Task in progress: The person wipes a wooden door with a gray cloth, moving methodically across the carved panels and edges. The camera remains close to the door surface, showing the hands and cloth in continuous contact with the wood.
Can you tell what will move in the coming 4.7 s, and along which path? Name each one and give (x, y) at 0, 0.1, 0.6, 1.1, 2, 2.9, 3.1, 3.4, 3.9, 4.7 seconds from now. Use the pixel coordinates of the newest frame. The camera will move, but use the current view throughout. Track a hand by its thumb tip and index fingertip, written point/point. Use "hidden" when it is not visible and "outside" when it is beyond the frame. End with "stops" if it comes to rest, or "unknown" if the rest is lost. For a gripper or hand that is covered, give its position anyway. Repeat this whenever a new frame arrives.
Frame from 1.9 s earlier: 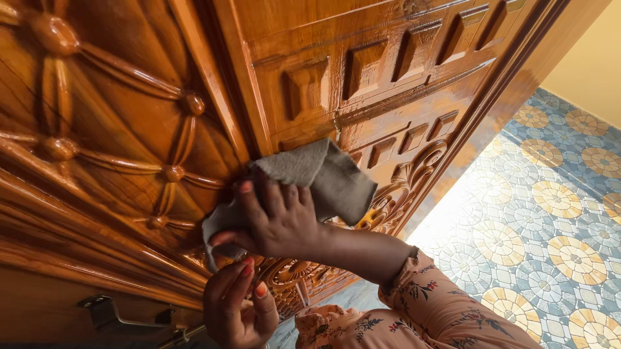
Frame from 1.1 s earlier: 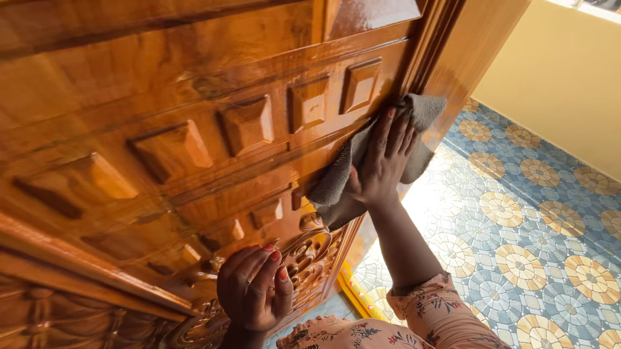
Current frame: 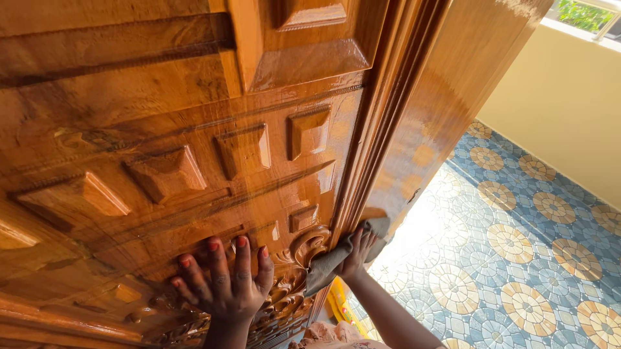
gray cloth: (347, 252) (339, 269) (350, 235) (378, 179) (356, 225) (285, 222) (266, 234) (200, 273) (189, 246) (138, 318)
left hand: (262, 252)/(239, 235) (261, 251)/(240, 234) (272, 262)/(251, 247) (273, 265)/(258, 247) (275, 266)/(262, 247) (305, 284)/(272, 259) (292, 287)/(235, 252) (234, 272)/(136, 267) (248, 216)/(135, 197) (149, 282)/(49, 293)
right hand: (337, 250)/(351, 231) (327, 264)/(345, 243) (344, 235)/(367, 217) (364, 173)/(420, 138) (351, 225)/(379, 202) (252, 253)/(269, 215) (261, 254)/(261, 227) (266, 257)/(277, 231) (283, 269)/(287, 235) (283, 280)/(281, 244)

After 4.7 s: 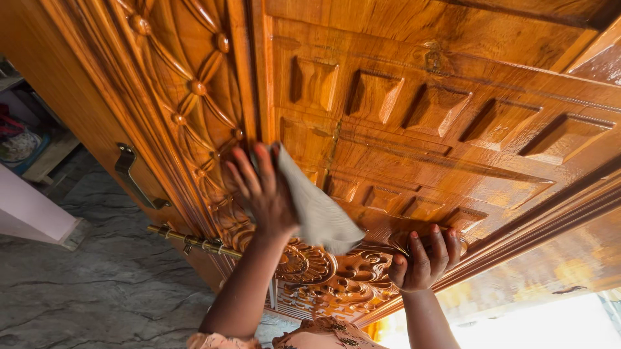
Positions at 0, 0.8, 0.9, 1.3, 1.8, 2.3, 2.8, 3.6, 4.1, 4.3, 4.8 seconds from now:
gray cloth: (301, 202) (334, 223) (303, 213) (335, 172) (327, 224) (343, 177) (331, 229) (452, 220) (380, 235) (315, 198) (408, 231)
left hand: (317, 186)/(279, 147) (362, 236)/(349, 202) (341, 224)/(316, 185) (371, 190)/(347, 145) (347, 242)/(329, 211) (373, 193)/(341, 154) (352, 242)/(335, 208) (499, 250)/(510, 204) (411, 255)/(418, 228) (355, 223)/(335, 179) (436, 255)/(445, 229)
right hand: (400, 259)/(414, 234) (400, 253)/(411, 240) (399, 254)/(411, 237) (400, 254)/(411, 237) (400, 264)/(416, 238) (402, 262)/(416, 238) (399, 275)/(419, 252) (470, 274)/(499, 261) (456, 281)/(507, 281) (454, 281)/(503, 276) (458, 274)/(493, 269)

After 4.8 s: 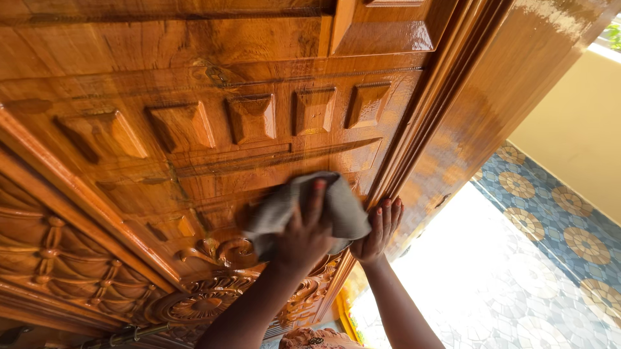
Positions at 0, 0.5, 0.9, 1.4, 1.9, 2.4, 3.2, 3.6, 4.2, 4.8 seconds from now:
gray cloth: (309, 213) (301, 238) (225, 272) (219, 292) (260, 275) (351, 227) (391, 216) (434, 165) (393, 239) (405, 228)
left hand: (340, 220)/(334, 195) (321, 245)/(326, 222) (246, 273)/(229, 253) (225, 289)/(216, 271) (276, 280)/(271, 263) (381, 236)/(372, 213) (396, 250)/(408, 228) (344, 248)/(346, 227) (347, 242)/(341, 224) (346, 241)/(342, 225)
right hand: (362, 226)/(380, 207) (357, 221)/(377, 201) (357, 230)/(374, 209) (356, 239)/(375, 219) (354, 247)/(368, 234) (383, 279)/(396, 265) (400, 250)/(404, 214) (410, 171)/(450, 143) (367, 246)/(397, 225) (377, 249)/(403, 215)

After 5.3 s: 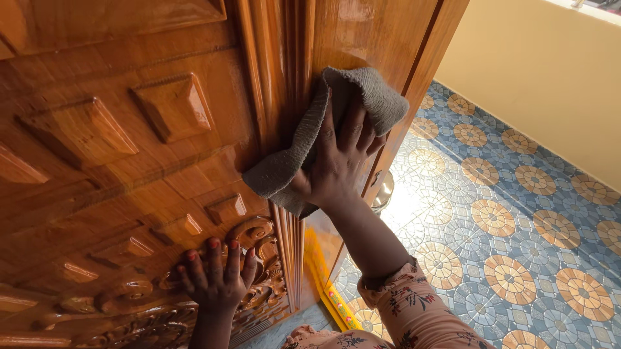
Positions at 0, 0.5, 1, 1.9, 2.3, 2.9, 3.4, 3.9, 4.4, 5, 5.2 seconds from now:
gray cloth: (328, 136) (325, 222) (323, 249) (335, 199) (325, 252) (337, 202) (345, 158) (328, 239) (322, 242) (340, 165) (337, 142)
right hand: (285, 163)/(333, 105) (298, 239)/(323, 209) (303, 265)/(308, 246) (300, 221)/(337, 183) (302, 268)/(315, 242) (305, 224)/(339, 187) (302, 187)/(349, 131) (303, 260)/(316, 230) (301, 259)/(310, 234) (305, 189)/(345, 146) (305, 160)/(346, 114)

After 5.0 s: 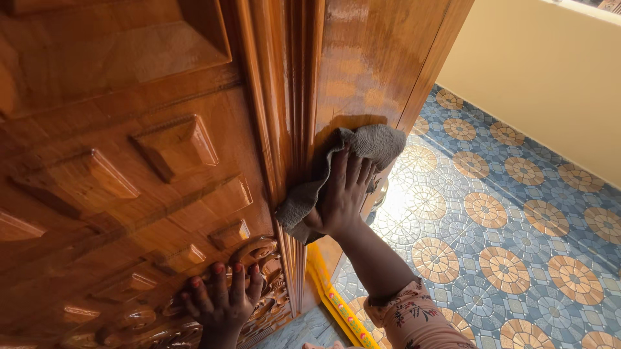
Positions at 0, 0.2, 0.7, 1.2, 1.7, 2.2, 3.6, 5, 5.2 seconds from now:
gray cloth: (340, 174) (338, 153) (321, 217) (307, 269) (314, 229) (260, 227) (226, 243) (288, 197) (299, 196)
left hand: (256, 270)/(236, 262) (258, 272)/(239, 261) (254, 271)/(232, 261) (250, 271)/(228, 258) (248, 284)/(226, 266) outside/(171, 339) (168, 320)/(129, 313) (207, 301)/(166, 291) (208, 296)/(167, 290)
right hand: (305, 200)/(344, 154) (306, 173)/(347, 123) (297, 230)/(328, 198) (292, 280)/(306, 254) (286, 232)/(313, 203) (217, 223)/(237, 191) (191, 276)/(230, 221) (262, 196)/(302, 146) (276, 194)/(318, 147)

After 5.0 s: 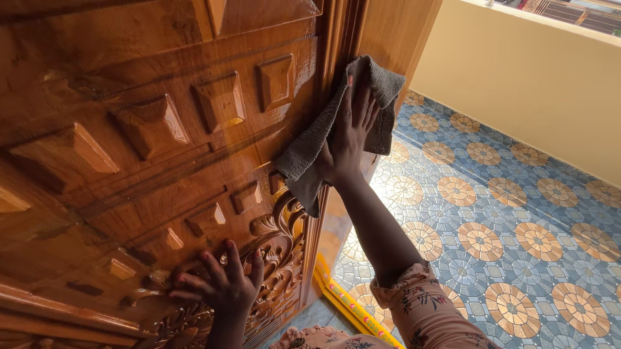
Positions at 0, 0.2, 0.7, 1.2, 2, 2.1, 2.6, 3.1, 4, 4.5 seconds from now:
gray cloth: (342, 131) (349, 131) (339, 203) (331, 220) (334, 180) (334, 197) (327, 229) (336, 157) (312, 249) (312, 176)
left hand: (257, 254)/(225, 241) (256, 251)/(226, 241) (255, 245)/(225, 236) (255, 247)/(226, 236) (256, 251)/(227, 239) (256, 250)/(227, 238) (257, 249)/(228, 236) (258, 253)/(228, 241) (257, 251)/(230, 239) (246, 268)/(225, 253)
right hand: (320, 132)/(351, 87) (331, 130)/(361, 89) (322, 204)/(349, 176) (318, 219)/(343, 194) (304, 193)/(331, 159) (301, 206)/(319, 185) (314, 233)/(317, 220) (301, 176)/(322, 143) (298, 259)/(301, 240) (283, 196)/(305, 154)

